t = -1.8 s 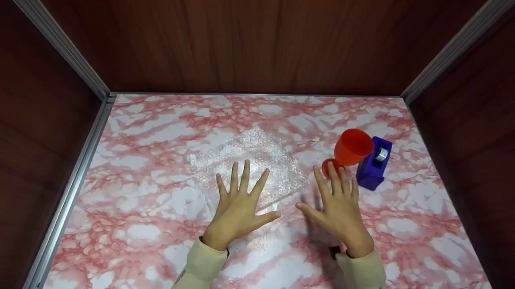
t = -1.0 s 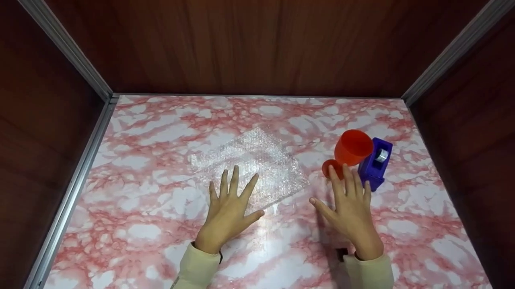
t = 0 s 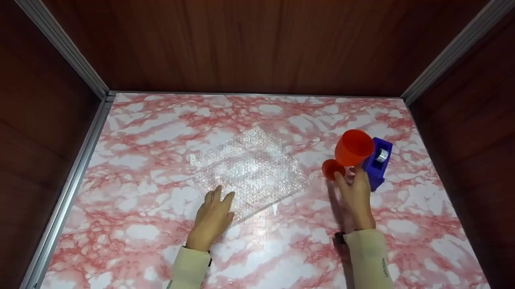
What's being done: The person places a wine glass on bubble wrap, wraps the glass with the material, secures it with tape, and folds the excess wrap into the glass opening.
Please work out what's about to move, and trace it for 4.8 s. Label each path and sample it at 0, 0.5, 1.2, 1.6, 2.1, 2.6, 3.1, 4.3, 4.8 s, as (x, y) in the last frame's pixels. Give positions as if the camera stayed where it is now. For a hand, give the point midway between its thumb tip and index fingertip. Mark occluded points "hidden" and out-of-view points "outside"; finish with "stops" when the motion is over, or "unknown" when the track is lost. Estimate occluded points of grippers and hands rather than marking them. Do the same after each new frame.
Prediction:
red plastic wine glass: (348, 155) (348, 156) (352, 155) (361, 161) (361, 174) (362, 175) (348, 173) (274, 185) (259, 193)
clear bubble wrap sheet: (248, 173) (248, 172) (256, 176) (266, 179) (282, 192) (289, 199) (294, 198) stops
left hand: (238, 200) (237, 201) (239, 201) (245, 202) (261, 211) (270, 218) (267, 211) (250, 203) (249, 201)
right hand: (346, 166) (340, 164) (342, 163) (351, 171) (352, 186) (352, 187) (337, 188) (276, 211) (262, 219)

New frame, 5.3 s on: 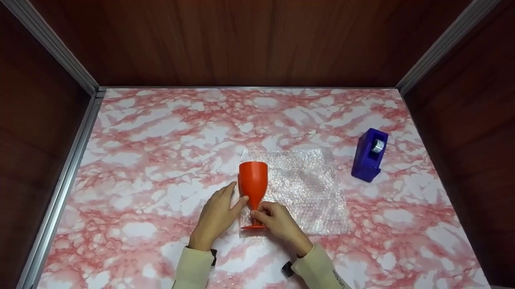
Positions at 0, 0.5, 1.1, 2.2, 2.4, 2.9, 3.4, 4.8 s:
clear bubble wrap sheet: (291, 192) (291, 192) (291, 192) (285, 191) (282, 192) stops
left hand: (246, 187) (249, 180) (249, 167) (250, 165) (250, 165) (245, 166) (243, 166) (250, 168)
right hand: (257, 213) (257, 213) (257, 212) (262, 185) (262, 185) (258, 188) (262, 185) (263, 185)

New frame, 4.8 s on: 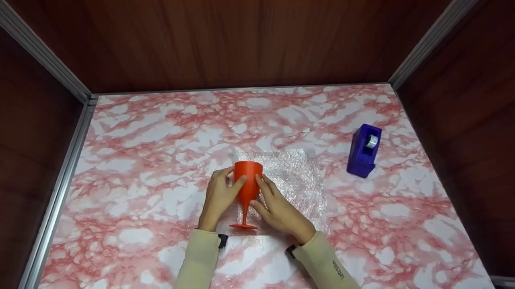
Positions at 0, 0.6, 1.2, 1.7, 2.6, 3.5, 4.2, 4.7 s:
right hand: (257, 185) (261, 183) (263, 182) stops

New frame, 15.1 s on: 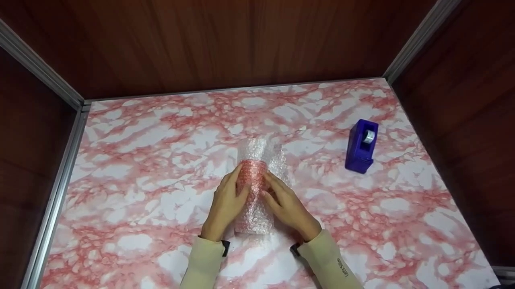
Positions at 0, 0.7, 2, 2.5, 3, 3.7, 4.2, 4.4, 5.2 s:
red plastic wine glass: (253, 187) (254, 187) (254, 186) (254, 186) (254, 186) (256, 185) (259, 185) (262, 185) (264, 184)
left hand: (249, 171) (252, 171) (253, 171) (252, 171) (253, 171) (253, 170) (260, 170) (264, 170) (269, 169)
right hand: (266, 179) (270, 180) (270, 181) (270, 176) (270, 175) (270, 173) (273, 173) (276, 173) (277, 170)

